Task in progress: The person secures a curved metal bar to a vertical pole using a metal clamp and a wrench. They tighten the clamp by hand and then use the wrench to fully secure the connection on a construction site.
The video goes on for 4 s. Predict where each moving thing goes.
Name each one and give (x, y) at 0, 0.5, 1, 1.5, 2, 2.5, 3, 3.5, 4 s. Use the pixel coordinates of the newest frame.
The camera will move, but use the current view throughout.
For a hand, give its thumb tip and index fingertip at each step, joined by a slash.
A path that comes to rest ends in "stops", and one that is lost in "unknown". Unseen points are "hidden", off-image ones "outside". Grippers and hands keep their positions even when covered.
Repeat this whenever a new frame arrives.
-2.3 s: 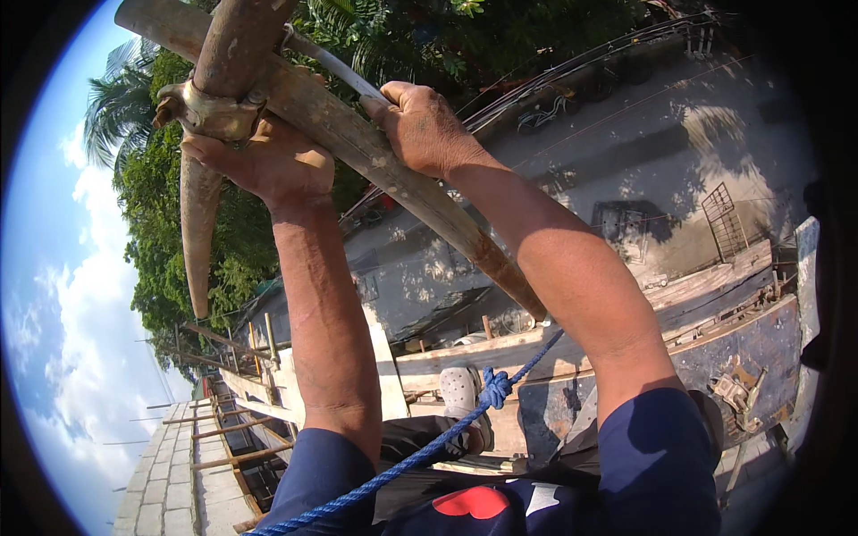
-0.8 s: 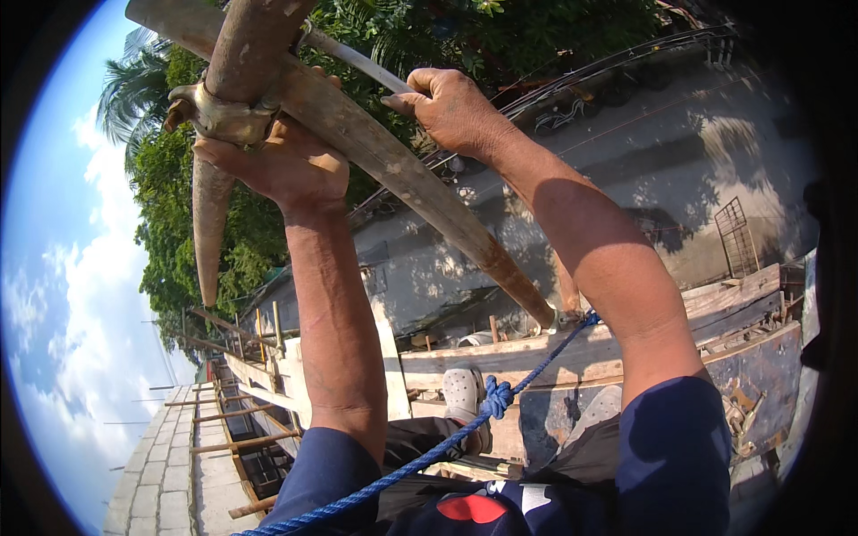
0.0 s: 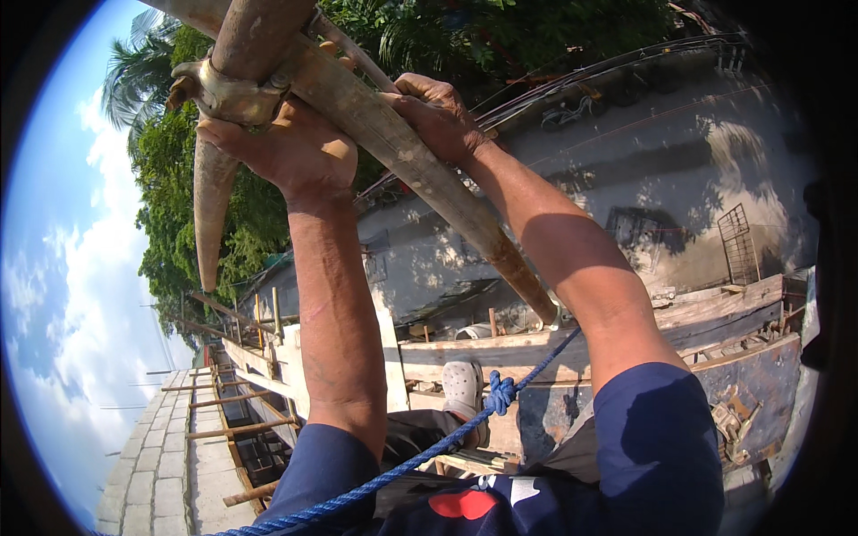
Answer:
silver offset ring wrench: (386, 84) (389, 76) (398, 64) (416, 8) (405, 68) (385, 76) (391, 74) (397, 70) (402, 66)
left hand: (196, 147)/(283, 47) (197, 146)/(282, 46) (197, 149)/(268, 50) (202, 146)/(274, 47) (198, 142)/(267, 50) (199, 150)/(275, 53) (202, 152)/(277, 51) (199, 115)/(238, 53) (226, 114)/(290, 38)
right hand: (380, 97)/(385, 107) (371, 87)/(394, 100) (388, 73)/(401, 96) (444, 18)/(469, 23) (401, 87)/(415, 90) (375, 97)/(387, 101) (379, 91)/(392, 103) outside (380, 63)/(390, 83)

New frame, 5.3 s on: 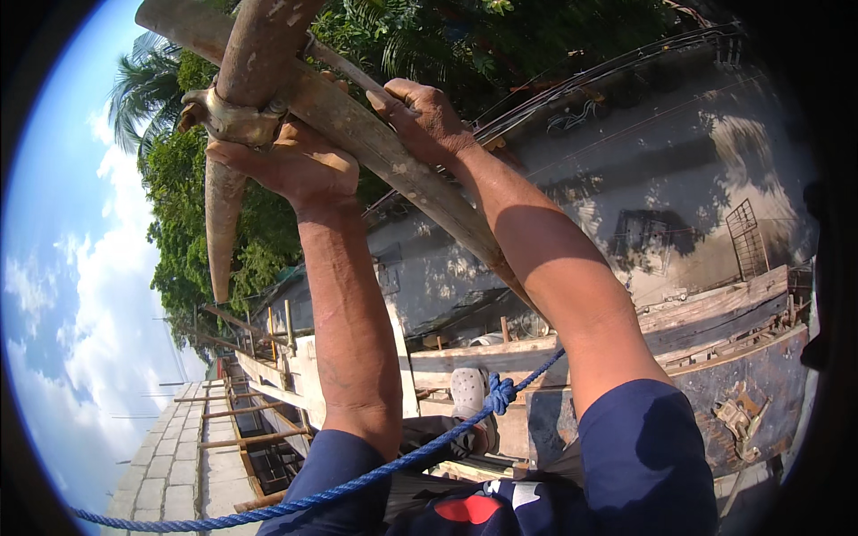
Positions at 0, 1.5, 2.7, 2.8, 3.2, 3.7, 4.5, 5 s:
silver offset ring wrench: (375, 90) (387, 88) (384, 92) (387, 87) (362, 5) (387, 95) (388, 74) hidden
right hand: (368, 95)/(384, 110) (380, 106)/(393, 108) (372, 101)/(387, 106) (378, 97)/(396, 99) (411, 17)/(444, 13) (379, 102)/(396, 110) (376, 86)/(397, 87) (412, 9)/(421, 0)

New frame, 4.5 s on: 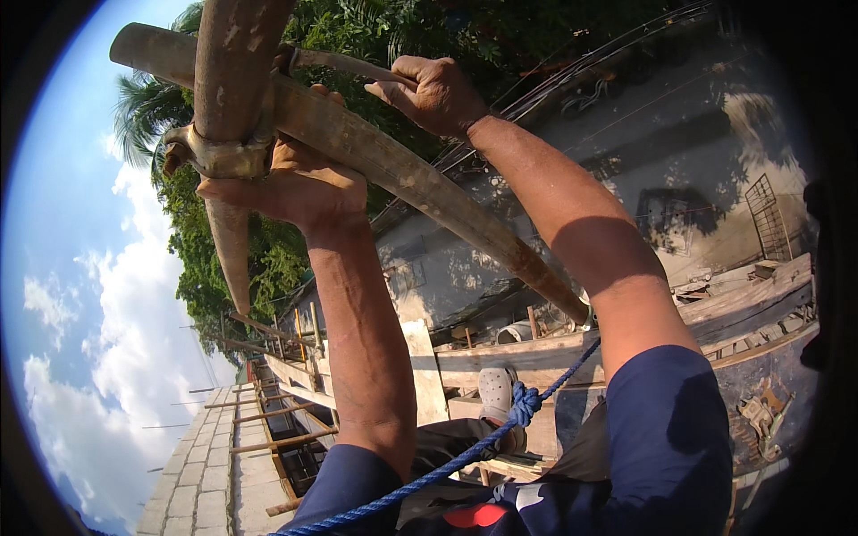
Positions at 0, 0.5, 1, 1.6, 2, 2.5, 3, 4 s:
silver offset ring wrench: (386, 76) hidden hidden (388, 79) (360, 76) (360, 77) (382, 63) hidden
left hand: (207, 200)/(255, 98) (213, 211)/(262, 93) (211, 206)/(269, 92) (210, 198)/(265, 91) (206, 205)/(270, 91) (206, 202)/(273, 90) (212, 209)/(269, 87) (227, 168)/(255, 88)
right hand: (375, 90)/(397, 89) (401, 5)/outside outside (389, 83)/(408, 102) (356, 89)/(378, 103) (362, 85)/(384, 92) (404, 98)/(404, 84) outside

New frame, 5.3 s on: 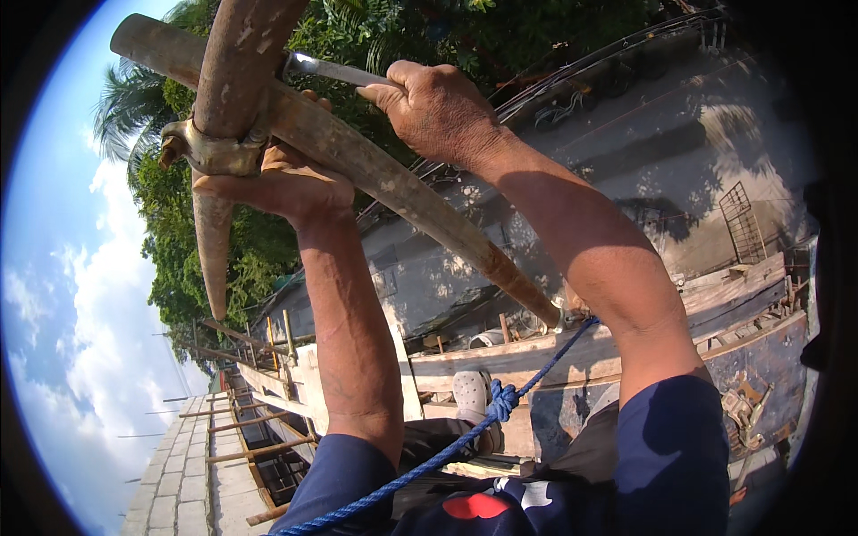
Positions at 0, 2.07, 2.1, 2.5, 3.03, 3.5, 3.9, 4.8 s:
silver offset ring wrench: (375, 82) hidden hidden hidden hidden (791, 335) (739, 276) (613, 251)
left hand: (201, 205)/(262, 95) (291, 108)/(330, 68) (291, 106)/(330, 67) (284, 104)/(326, 65) (290, 102)/(325, 63) (291, 96)/(323, 62) (288, 100)/(321, 62) (286, 102)/(319, 63)

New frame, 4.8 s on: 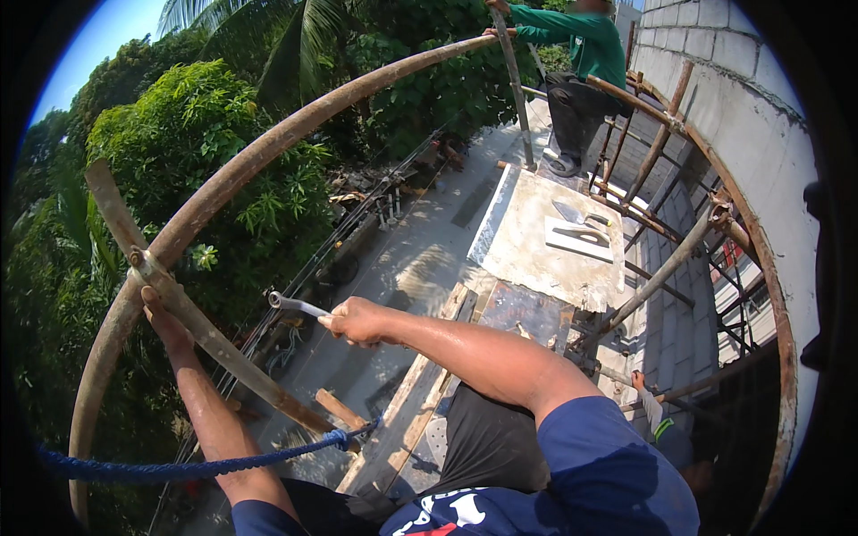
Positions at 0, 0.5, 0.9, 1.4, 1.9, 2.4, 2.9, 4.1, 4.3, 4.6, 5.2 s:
silver offset ring wrench: (326, 316) (331, 327) (326, 319) (315, 302) (271, 272) (191, 294) (177, 297) (194, 277) (188, 277) (215, 279) (200, 297)
left hand: (143, 290)/(152, 276) (144, 287)/(154, 274) (147, 286)/(154, 270) (134, 276)/(140, 253) (114, 298)/(123, 250) (129, 294)/(122, 262) (123, 294)/(124, 265) (116, 306)/(117, 275) (118, 303)/(120, 271) (152, 304)/(148, 285) (172, 287)/(151, 291)
right hand: (321, 320)/(342, 335) (322, 332)/(343, 341) (325, 316)/(336, 330) (311, 297)/(322, 312) (253, 260)/(255, 270) (191, 294)/(198, 306) (176, 296)/(180, 308) (187, 281)/(191, 280) (192, 289)/(198, 287) (217, 290)/(229, 293) (222, 215)/(220, 206)

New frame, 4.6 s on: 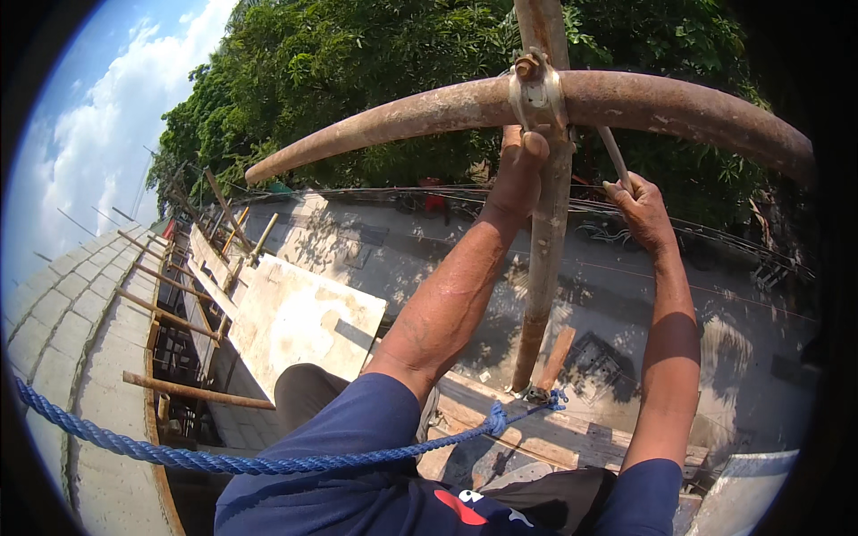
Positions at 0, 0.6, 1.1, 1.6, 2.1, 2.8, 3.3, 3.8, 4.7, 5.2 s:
silver offset ring wrench: (619, 167) (587, 163) (557, 160) (565, 163) (583, 163) (638, 136) (612, 162) (569, 159) (605, 160) (631, 115)
left hand: (516, 128)/(538, 96) (562, 136)/(538, 103) (493, 120)/(530, 96) (494, 117)/(524, 84) (494, 121)/(525, 87) (492, 119)/(536, 96) (490, 120)/(529, 94) (500, 120)/(527, 89) stops
right hand: (610, 180)/(617, 194) (683, 125)/(686, 112) (559, 172)/(552, 183) (560, 168)/(555, 182) (577, 170)/(579, 177) (634, 153)/(642, 161) (601, 172)/(610, 180) (558, 164)/(561, 171) (603, 164)/(608, 170) (646, 140)/(658, 142)

